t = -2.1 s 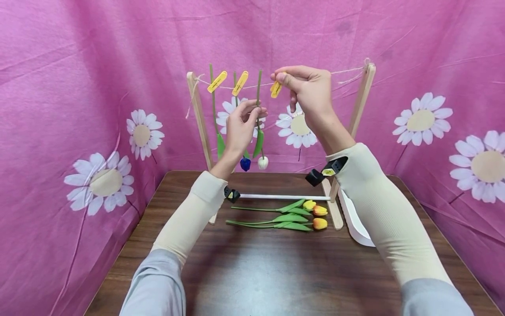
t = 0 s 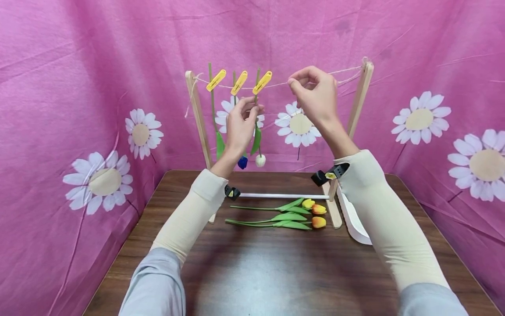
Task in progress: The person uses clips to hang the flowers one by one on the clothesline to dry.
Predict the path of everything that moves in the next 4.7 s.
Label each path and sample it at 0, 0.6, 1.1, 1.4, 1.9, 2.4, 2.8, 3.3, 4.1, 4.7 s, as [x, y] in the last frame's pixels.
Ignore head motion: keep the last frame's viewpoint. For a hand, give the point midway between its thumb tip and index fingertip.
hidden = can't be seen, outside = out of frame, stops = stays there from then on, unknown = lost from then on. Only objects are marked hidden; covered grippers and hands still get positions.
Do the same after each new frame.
red-orange tulip: [282, 209] [282, 209] [282, 209] [282, 209] [282, 209] [282, 209] [283, 210] [282, 210] [283, 208] [278, 199]
yellow clothespin: hidden [364, 198] [364, 198] [364, 198] [364, 198] [364, 198] [362, 202] [364, 196] [365, 187] [366, 182]

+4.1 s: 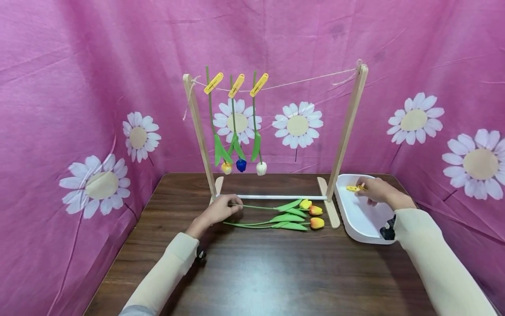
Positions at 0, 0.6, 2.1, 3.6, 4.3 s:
red-orange tulip: [281, 209] [276, 200] [270, 180] [274, 135] [278, 128]
yellow clothespin: [361, 187] [362, 182] [359, 145] [311, 124] [301, 101]
left hand: [246, 208] [247, 191] [270, 166] [283, 117] [287, 105]
right hand: [365, 192] [365, 186] [362, 148] [314, 124] [306, 92]

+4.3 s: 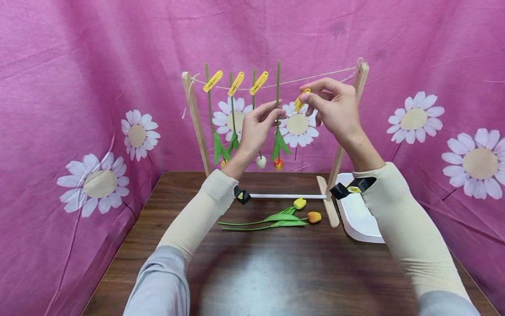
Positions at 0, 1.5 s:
yellow clothespin: [301, 100] [281, 80]
right hand: [306, 90] [285, 63]

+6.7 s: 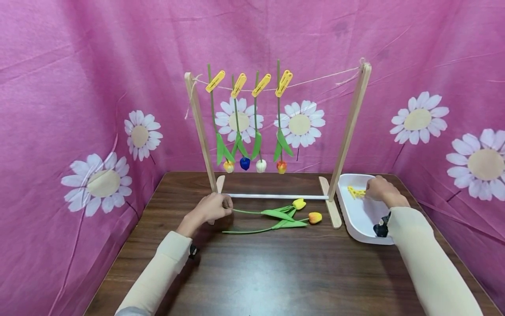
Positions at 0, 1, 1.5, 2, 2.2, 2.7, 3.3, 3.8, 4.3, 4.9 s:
yellow tulip: [267, 212] [261, 194] [264, 185] [267, 175] [269, 169] [283, 151] [299, 124] [301, 118] [301, 121] [299, 124]
yellow clothespin: hidden [369, 174] [367, 163] [364, 149] [363, 143] [366, 124] [341, 111] [327, 94] [321, 76] [309, 79]
left hand: [236, 211] [251, 182] [264, 178] [272, 167] [276, 162] [292, 149] [309, 120] [309, 110] [310, 113] [306, 114]

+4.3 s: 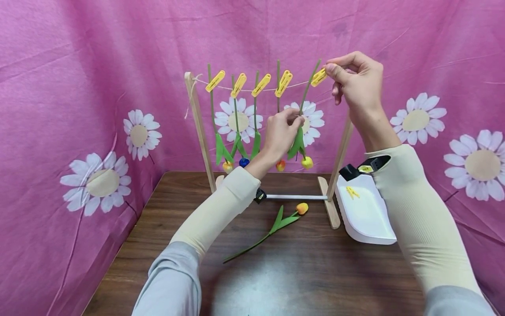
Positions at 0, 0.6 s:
yellow clothespin: [320, 76] [309, 80]
right hand: [333, 61] [322, 64]

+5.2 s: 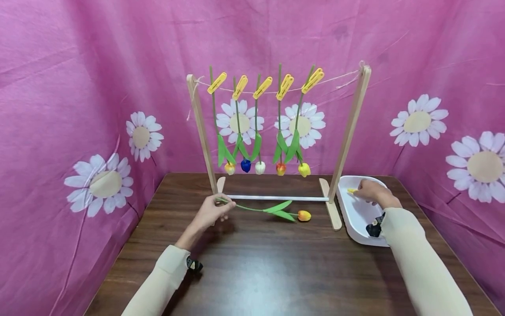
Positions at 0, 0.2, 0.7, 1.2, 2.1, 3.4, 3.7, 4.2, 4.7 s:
orange-yellow tulip: [266, 211] [261, 206] [257, 197] [253, 192] [254, 187] [318, 142] [324, 129] [323, 121] [324, 115]
yellow clothespin: [356, 188] [357, 186] [365, 180] [365, 171] [359, 154] [363, 96] [354, 87] [347, 71] [337, 72]
left hand: [239, 205] [236, 192] [241, 185] [250, 186] [259, 179] [329, 139] [336, 125] [334, 114] [334, 109]

